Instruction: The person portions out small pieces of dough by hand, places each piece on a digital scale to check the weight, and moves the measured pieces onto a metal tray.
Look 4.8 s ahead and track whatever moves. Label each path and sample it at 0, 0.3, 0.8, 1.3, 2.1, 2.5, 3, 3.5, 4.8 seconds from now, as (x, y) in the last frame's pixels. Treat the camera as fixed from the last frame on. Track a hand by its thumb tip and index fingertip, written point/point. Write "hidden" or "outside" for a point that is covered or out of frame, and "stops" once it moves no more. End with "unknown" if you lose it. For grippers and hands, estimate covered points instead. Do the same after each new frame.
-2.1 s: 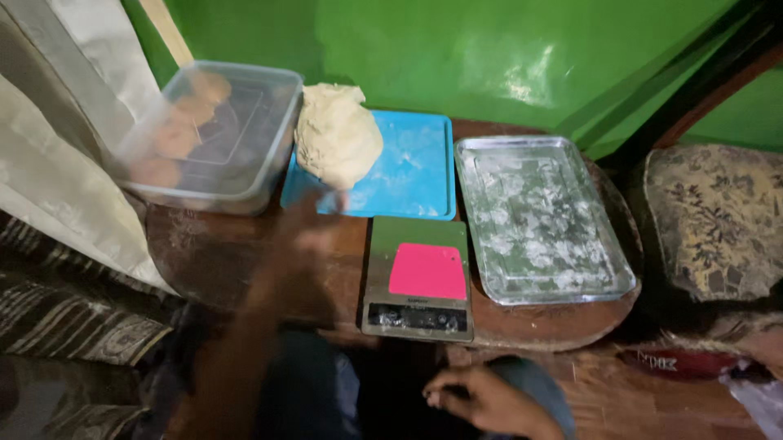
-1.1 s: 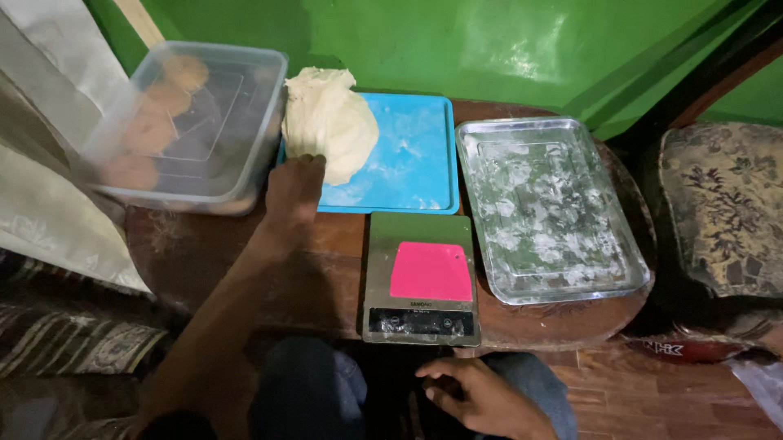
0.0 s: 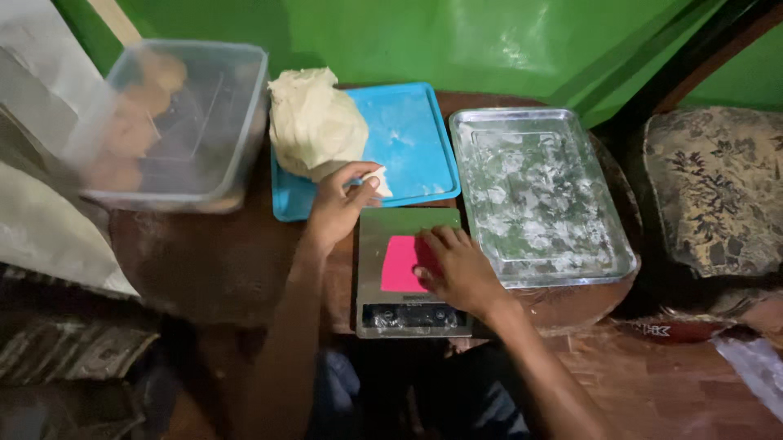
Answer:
pink plastic dough scraper: (411, 264) (416, 285) (422, 293) (472, 391) (503, 275) (523, 264) (513, 260) (525, 251) (509, 256)
small piece of dough: (378, 182) (391, 225) (393, 233) (400, 242) (412, 249) (410, 267) (417, 263) (417, 263) hidden
left hand: (374, 177)/(375, 162) (395, 217)/(398, 207) (392, 237)/(395, 230) (396, 247)/(404, 232) (409, 254)/(416, 236) (408, 275)/(427, 257) (405, 261)/(408, 236) (405, 260)/(411, 242) (299, 173)/(305, 156)
right hand: (419, 276)/(421, 236) (417, 289)/(433, 254) (414, 307)/(454, 272) (464, 352)/(452, 321) (509, 231)/(501, 261) (549, 231)/(538, 253) (549, 231)/(537, 250) (559, 229)/(547, 249) (542, 231)/(542, 254)

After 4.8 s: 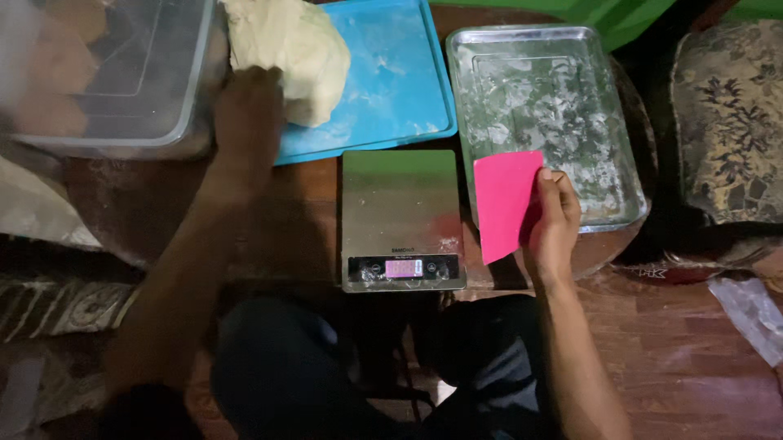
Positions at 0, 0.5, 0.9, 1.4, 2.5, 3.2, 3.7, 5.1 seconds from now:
pink plastic dough scraper: (507, 203) (502, 201) (503, 205) (517, 198) (512, 202) (509, 203) (511, 203) (493, 190)
small piece of dough: hidden hidden (407, 221) (407, 200) stops
left hand: (269, 109)/(273, 88) (321, 132)/(336, 124) (399, 215)/(426, 201) (385, 184)/(390, 173) (272, 107)/(276, 102) (405, 195)/(409, 177) (413, 210)/(418, 182) (410, 219)/(416, 189)
right hand: (546, 174)/(544, 201) (545, 172)/(535, 193) (544, 175)/(533, 195) (557, 171)/(544, 193) (552, 173)/(547, 198) (550, 175)/(541, 198) (551, 173)/(541, 196) (514, 180)/(504, 190)

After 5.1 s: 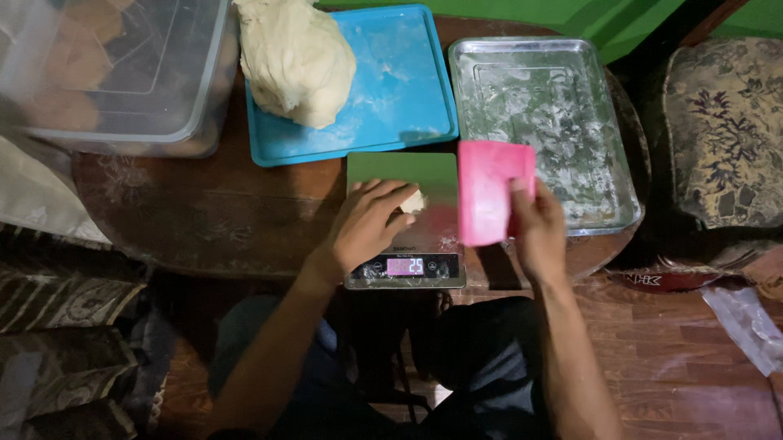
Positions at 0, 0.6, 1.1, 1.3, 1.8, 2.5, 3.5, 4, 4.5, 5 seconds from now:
pink plastic dough scraper: (494, 192) (417, 176) (452, 172) (468, 170) (483, 154) (492, 151) (487, 155) (486, 156) (479, 163) (427, 193)
small piece of dough: (414, 202) (402, 209) (391, 215) (405, 228) (413, 232) (409, 225) (407, 240) (401, 204) stops
left hand: (413, 220)/(419, 191) (405, 220)/(410, 195) (385, 219)/(394, 197) (397, 235)/(397, 193) (431, 200)/(432, 202) (418, 226)/(427, 199) (413, 257)/(418, 242) (370, 167)/(387, 148) (379, 187)/(383, 170) (403, 218)/(406, 202)
right hand: (514, 182)/(504, 192) (418, 197)/(428, 203) (453, 154)/(453, 157) (484, 155)/(478, 163) (495, 143)/(488, 134) (505, 143)/(500, 135) (494, 141)/(489, 145) (495, 142)/(489, 144) (490, 152)/(483, 151) (419, 199)/(428, 196)

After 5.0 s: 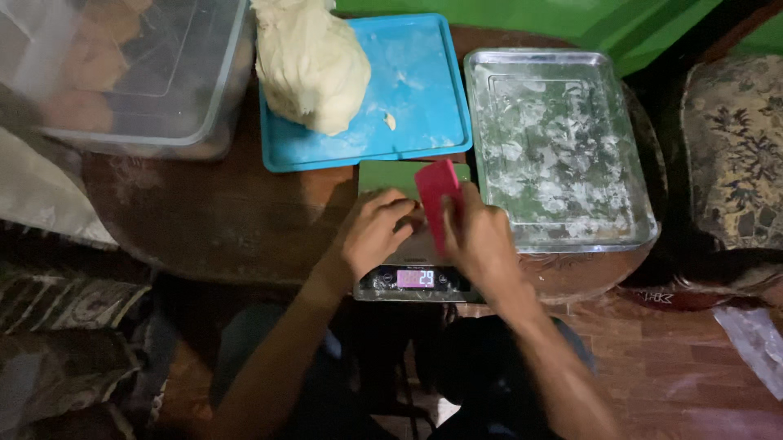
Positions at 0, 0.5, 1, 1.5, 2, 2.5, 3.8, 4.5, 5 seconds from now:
pink plastic dough scraper: (440, 202) (409, 183) (487, 177) (505, 159) (498, 161) (501, 162) (522, 162) (554, 200) (559, 219)
small piece of dough: (408, 215) (402, 217) (397, 219) (397, 214) (397, 210) (410, 208) (413, 200) (502, 92) (588, 77)
left hand: (415, 226)/(418, 210) (407, 224)/(408, 217) (400, 205)/(392, 209) (453, 192)/(458, 184) (391, 224)/(402, 200) (377, 176)/(384, 150) (417, 206)/(411, 195) (502, 91)/(504, 85) (581, 77)/(595, 72)
right hand: (432, 208)/(441, 205) (428, 216)/(425, 194) (495, 162)/(489, 167) (520, 146)/(510, 144) (514, 149)/(503, 147) (519, 149)/(508, 148) (540, 156)/(530, 152) (581, 189)/(571, 180) (580, 212)/(571, 200)

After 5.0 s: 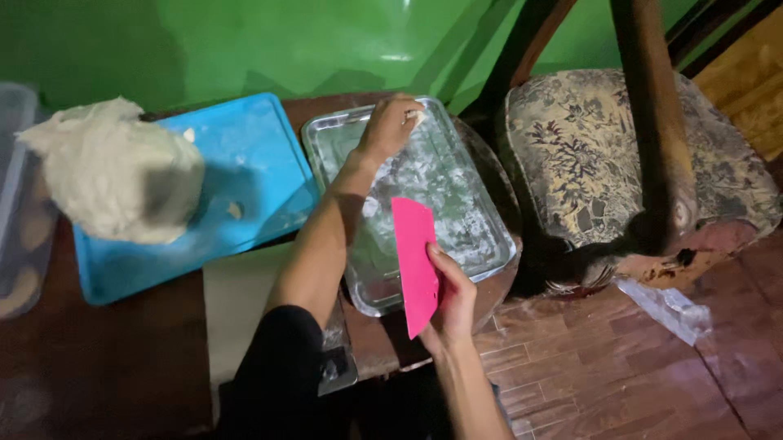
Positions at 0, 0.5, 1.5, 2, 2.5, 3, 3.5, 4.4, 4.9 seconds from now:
pink plastic dough scraper: (416, 263) (421, 241) (391, 225) (369, 233) (384, 228) (386, 230) (375, 236) stops
small piece of dough: hidden hidden hidden (2, 212) (204, 285) (265, 327) (260, 300) (239, 308) (239, 308)
left hand: (416, 118)/(425, 112) (397, 106)/(420, 91) (133, 198)/(114, 200) (11, 214)/(18, 196) (197, 292)/(198, 266) (236, 298)/(235, 276) (262, 308)/(268, 302) (213, 303)/(219, 293) (217, 301)/(223, 296)
right hand: (430, 252)/(424, 241) (439, 243)/(443, 243) (413, 235)/(413, 226) (387, 239)/(389, 242) (403, 236)/(402, 227) (404, 240)/(405, 229) (388, 245)/(387, 235) (393, 242)/(393, 232) (395, 245)/(394, 236)

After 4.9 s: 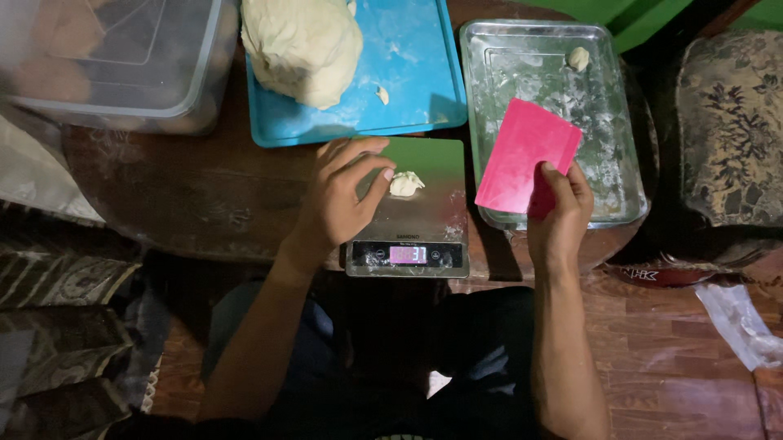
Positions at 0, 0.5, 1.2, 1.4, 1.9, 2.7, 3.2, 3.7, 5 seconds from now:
pink plastic dough scraper: (529, 158) (520, 162) (433, 164) (432, 165) (417, 161) (439, 160) (458, 173) (495, 164) (479, 168)
tiny dough scrap: hidden hidden hidden hidden hidden hidden (412, 175) (421, 179) (398, 96)
left hand: (389, 172)/(394, 170) (393, 181)/(399, 172) (396, 201)/(402, 174) (396, 197)/(402, 172) (399, 196)/(399, 189) (394, 204)/(388, 187) (389, 189)/(384, 177) (418, 177)/(414, 174) (403, 206)/(413, 184)
right hand: (545, 172)/(547, 163) (535, 168)/(535, 161) (436, 185)/(446, 172) (434, 188)/(443, 176) (424, 185)/(431, 178) (436, 172)/(443, 179) (468, 166)/(465, 176) (510, 162)/(501, 165) (482, 169)/(480, 163)

